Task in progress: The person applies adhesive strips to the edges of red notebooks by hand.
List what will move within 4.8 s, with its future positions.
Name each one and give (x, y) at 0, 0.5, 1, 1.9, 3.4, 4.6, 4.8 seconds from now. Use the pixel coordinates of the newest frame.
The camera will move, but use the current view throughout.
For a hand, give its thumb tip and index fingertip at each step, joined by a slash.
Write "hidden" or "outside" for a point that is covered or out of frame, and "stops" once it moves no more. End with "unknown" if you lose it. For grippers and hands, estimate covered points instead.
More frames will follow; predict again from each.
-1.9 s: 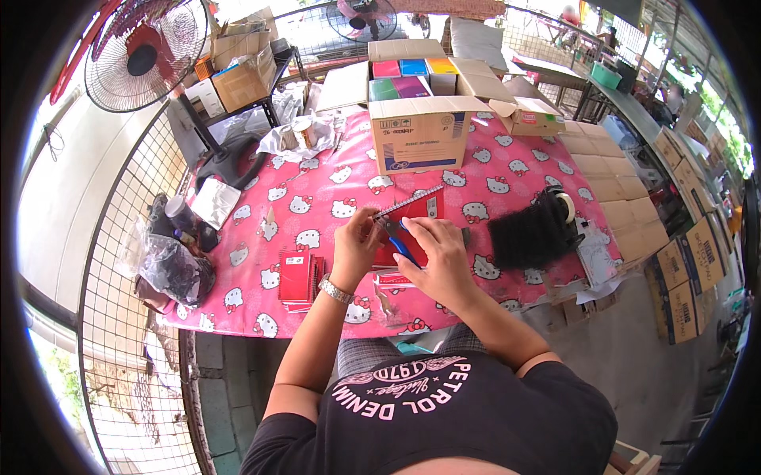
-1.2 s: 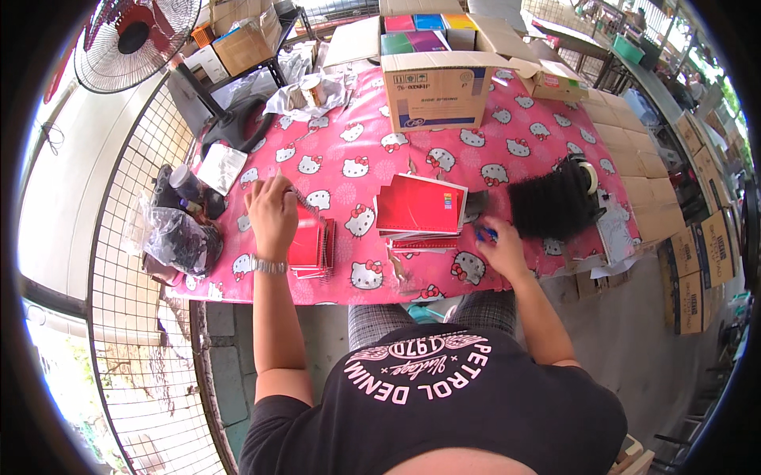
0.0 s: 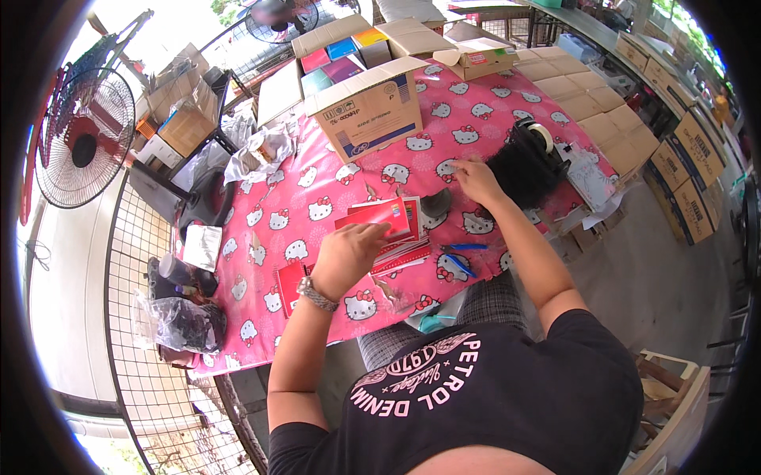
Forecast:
blue-handled pliers: (459, 255) (459, 255) (459, 255) (459, 255) (459, 255) (449, 224) (402, 235)
dark rubber pad: (436, 204) (436, 204) (436, 204) (436, 204) (364, 178) (448, 202) (448, 202)
black spiral binding coil: (458, 170) (407, 195) (407, 200) hidden (393, 201) (367, 189) (372, 187)
left hand: (377, 241)/(386, 229) (379, 214)/(374, 205) (377, 216)/(375, 206) (387, 221)/(383, 207) (358, 217)/(349, 203) (348, 205)/(341, 201) (344, 209)/(339, 203)
right hand: (454, 173)/(451, 165) (412, 199)/(406, 190) (415, 205)/(406, 198) (410, 171)/(401, 167) (379, 181)/(363, 180) (442, 237)/(449, 202) (393, 246)/(391, 207)

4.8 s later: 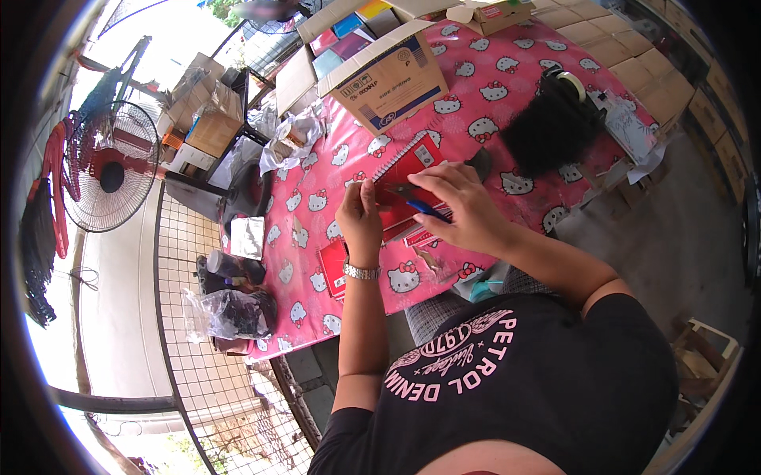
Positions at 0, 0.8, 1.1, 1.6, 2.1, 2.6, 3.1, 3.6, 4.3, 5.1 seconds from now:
red spiral notebook: (402, 176) (371, 179) (334, 261) stops
red spiral notebook: hidden hidden (398, 202) (398, 195) (412, 193) (413, 192) (410, 192) (415, 188) (413, 191) (410, 192)
blue-handled pliers: (420, 205) (422, 198) (497, 206) (504, 215) stops
dark rubber pad: (479, 163) (479, 163) (479, 163) (479, 163) hidden hidden hidden (445, 127) (408, 163) (417, 146)
left hand: (372, 183)/(366, 177) (345, 210)/(338, 200) (323, 280)/(314, 280) (425, 220)/(422, 200) (401, 188)/(404, 178) (411, 187)/(407, 175) (411, 195)/(406, 183) (412, 192)/(397, 179) (410, 188)/(388, 177) (390, 190)/(378, 176)
right hand: (423, 216)/(415, 175) (410, 220)/(404, 193) (489, 220)/(495, 206) (503, 143)/(505, 139) (440, 173)/(428, 161) (443, 177)/(427, 164) (427, 156)/(420, 157) (442, 132)/(432, 134) (419, 144)/(399, 150) (404, 137)/(394, 158)

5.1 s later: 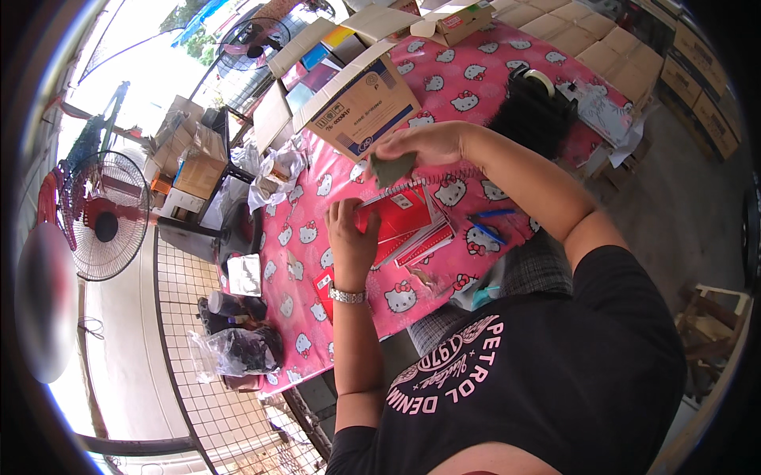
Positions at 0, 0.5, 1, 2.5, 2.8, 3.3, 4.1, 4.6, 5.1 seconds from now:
red spiral notebook: (395, 211) (394, 209) (401, 204) (395, 206) (396, 205) (398, 206) (391, 205) (391, 187) (388, 189)
blue-handled pliers: (486, 222) (486, 222) (480, 218) (487, 223) (492, 220) (492, 220) (492, 220) (492, 220) (449, 205)
dark rubber pad: (392, 167) (375, 169) (459, 183) (459, 183) (450, 187) (398, 171) (370, 179) (453, 174) (453, 180)
black spiral binding coil: (410, 184) (422, 175) hidden (392, 181) (433, 176) (426, 174) (386, 189) (377, 176) (374, 174)
left hand: (373, 213)/(360, 201) (372, 205)/(359, 201) (385, 191)/(377, 184) (379, 195)/(369, 189) (382, 202)/(371, 191) (373, 207)/(363, 197) (365, 207)/(356, 198) (356, 200)/(352, 196) (355, 203)/(351, 200)
right hand: (378, 161)/(372, 183) (394, 179)/(394, 178) (480, 220)/(483, 188) (486, 231)/(485, 204) (454, 199)/(449, 184) (409, 175)/(389, 173) (375, 180)/(363, 184) (448, 186)/(447, 153) (455, 220)/(450, 185)

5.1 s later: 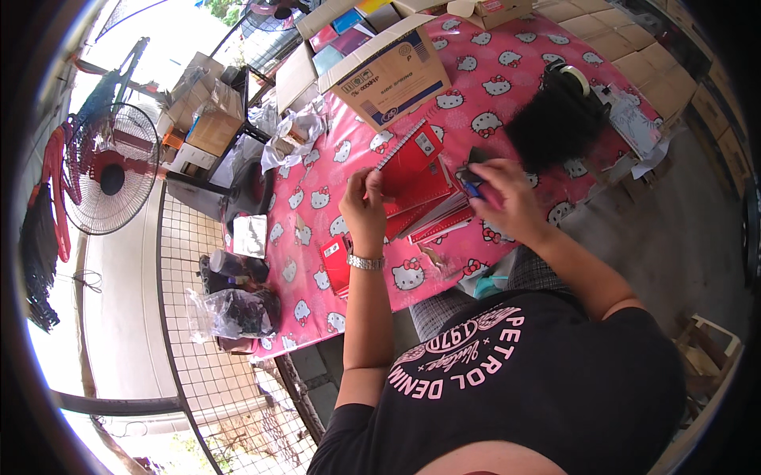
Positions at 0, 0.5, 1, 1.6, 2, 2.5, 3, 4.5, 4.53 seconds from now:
red spiral notebook: (410, 163) (409, 161) (378, 170) (346, 252) (339, 263) (348, 257) (305, 225) (346, 258) (346, 258)
blue-handled pliers: (473, 188) (407, 202) (423, 202) (511, 216) (511, 216) (511, 216) (454, 238) (502, 221) (511, 219)
left hand: (376, 172)/(372, 169) (377, 182)/(371, 172) (344, 200)/(338, 189) (320, 229)/(330, 223) (322, 239)/(333, 232) (328, 237)/(332, 231) (299, 248)/(294, 236) (321, 240)/(317, 231) (325, 229)/(321, 219)
right hand: (478, 204)/(477, 167) (413, 213)/(405, 179) (426, 214)/(416, 191) (512, 142)/(516, 138) (512, 129)/(514, 128) (507, 163)/(504, 145) (459, 262)/(451, 215) (496, 209)/(494, 188) (500, 194)/(499, 174)

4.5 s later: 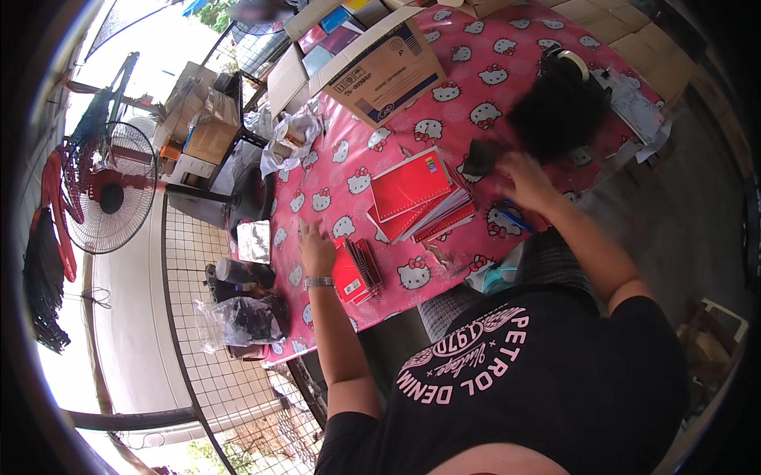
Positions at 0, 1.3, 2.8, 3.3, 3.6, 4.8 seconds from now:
black spiral binding coil: hidden (475, 117) (459, 153) (448, 158) hidden hidden
left hand: (327, 231)/(323, 222) (417, 192)/(419, 186) (404, 181)/(402, 177) (399, 178)/(395, 172) (401, 174)/(395, 164) (407, 181)/(400, 168)
right hand: (504, 186)/(501, 166) (486, 122)/(475, 110) (471, 162)/(458, 147) (455, 174)/(441, 144) (425, 173)/(410, 152) (416, 161)/(399, 147)

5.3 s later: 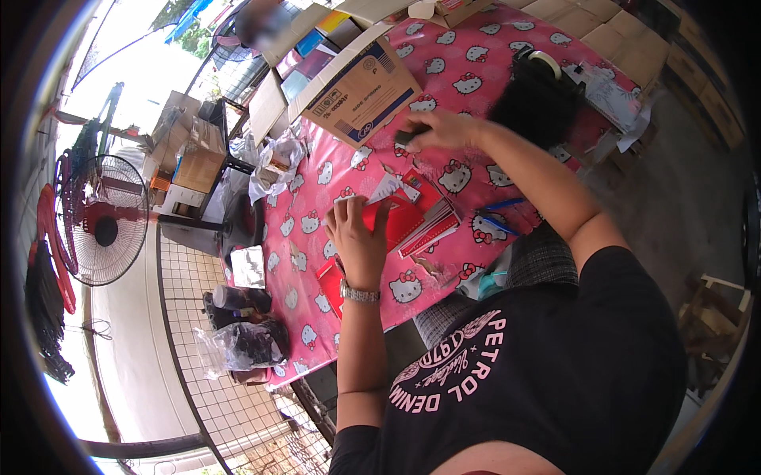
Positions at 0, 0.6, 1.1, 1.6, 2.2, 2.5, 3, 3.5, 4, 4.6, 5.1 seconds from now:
red spiral notebook: (386, 202) (389, 202) (369, 181) (376, 188) (392, 201) (392, 201) (391, 198) (388, 198) (389, 181) stops
blue-handled pliers: (495, 215) (495, 215) (495, 215) (495, 215) (495, 215) (495, 215) (495, 215) (495, 215) (477, 228) (345, 239) (342, 252)
dark rubber pad: (410, 134) (382, 164) (363, 154) (362, 172) (385, 160) (378, 149) (365, 170) (373, 149) (448, 160) stops
black spiral binding coil: hidden (425, 161) (337, 175) (394, 145) (410, 166) (411, 162) (393, 174) (370, 183) (375, 175) stops
left hand: (387, 204)/(366, 198) (369, 199)/(353, 192) (373, 197)/(363, 190) (362, 201)/(350, 192) (375, 200)/(359, 197) (373, 199)/(358, 194) (367, 200)/(355, 194) (356, 197)/(347, 191) (366, 200)/(359, 207) (355, 201)/(354, 199) (358, 217)/(352, 207)
right hand: (416, 159)/(407, 148) (379, 156)/(363, 162) (374, 154)/(373, 165) (386, 165)/(382, 162) (411, 154)/(403, 156) (406, 156)/(398, 157) (389, 160)/(379, 162) (400, 140)/(397, 140) (499, 226)/(494, 197) (408, 227)/(390, 188) (392, 240)/(377, 214)

